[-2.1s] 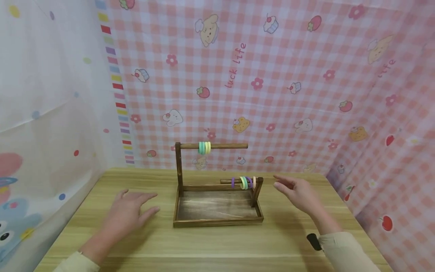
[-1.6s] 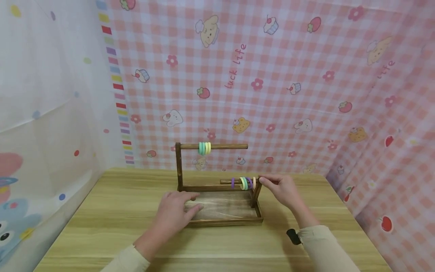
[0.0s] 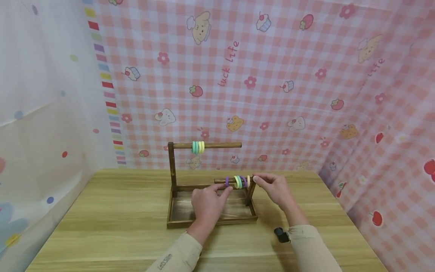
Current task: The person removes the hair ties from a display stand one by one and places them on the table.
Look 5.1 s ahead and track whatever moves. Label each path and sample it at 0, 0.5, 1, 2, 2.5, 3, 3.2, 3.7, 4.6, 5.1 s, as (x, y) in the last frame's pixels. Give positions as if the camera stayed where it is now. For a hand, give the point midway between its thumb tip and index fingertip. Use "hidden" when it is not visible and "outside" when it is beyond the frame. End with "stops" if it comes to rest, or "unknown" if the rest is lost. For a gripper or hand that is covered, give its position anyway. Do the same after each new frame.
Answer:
purple hair tie: (227, 182) (226, 182) (223, 182) (210, 192) (220, 208) (229, 218) (236, 224) (251, 233) (256, 234) (255, 233)
left hand: (227, 184) (227, 183) (224, 184) (210, 195) (219, 210) (227, 220) (232, 225) (243, 233) (254, 226) (232, 188)

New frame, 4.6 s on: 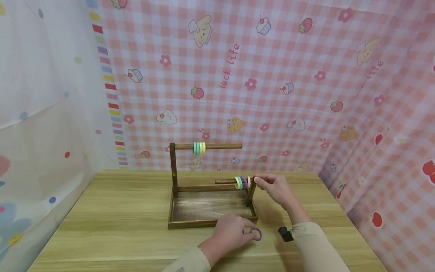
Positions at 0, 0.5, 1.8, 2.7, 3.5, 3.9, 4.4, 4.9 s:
yellow hair tie: (238, 183) (238, 183) (238, 183) (216, 183) (226, 206) (245, 223) (245, 228) (244, 230)
left hand: (255, 227) (233, 188) (235, 184) (214, 183) (222, 203) (238, 221) (238, 225) (237, 213)

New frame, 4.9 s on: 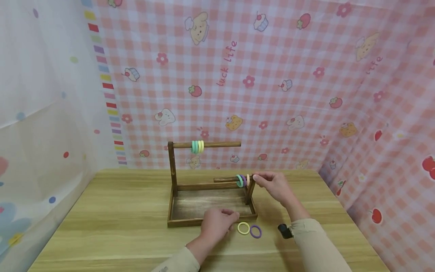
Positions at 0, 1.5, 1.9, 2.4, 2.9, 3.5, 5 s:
mint green hair tie: (240, 181) (240, 181) (240, 181) (240, 181) (239, 181) (234, 181) (208, 180)
left hand: (236, 211) (242, 183) (242, 183) (242, 183) (241, 182) (233, 184) (211, 184)

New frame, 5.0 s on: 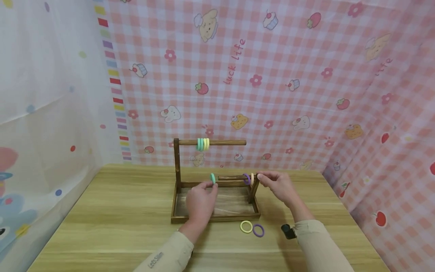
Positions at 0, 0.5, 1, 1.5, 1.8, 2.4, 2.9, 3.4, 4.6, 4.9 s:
mint green hair tie: (213, 178) (211, 185) (229, 209) (233, 225) stops
left hand: (215, 182) (210, 187) (226, 211) (232, 225) (233, 224) (234, 227) (234, 228) (242, 194) (249, 181) (244, 181)

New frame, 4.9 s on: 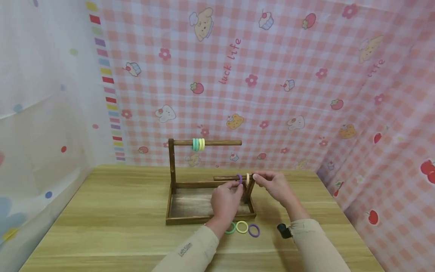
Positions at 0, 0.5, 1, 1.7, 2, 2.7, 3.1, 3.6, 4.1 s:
purple hair tie: (240, 179) (231, 180) (220, 180) (209, 187) (210, 204) (216, 229) stops
left hand: (239, 181) (231, 182) (220, 182) (211, 190) (211, 207) (215, 231) (217, 228) (218, 227) (230, 208)

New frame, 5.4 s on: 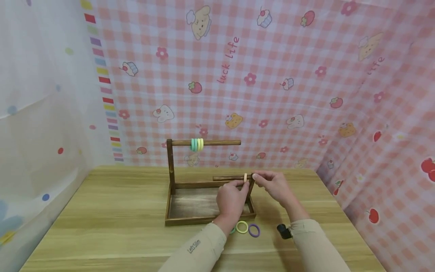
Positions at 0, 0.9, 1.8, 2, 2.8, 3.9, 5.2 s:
peach hair tie: (245, 178) (226, 179) (221, 179) (220, 180) (210, 190) (202, 227) (202, 230)
left hand: (245, 180) (225, 182) (223, 181) (222, 180) (210, 192) (202, 228) (168, 154)

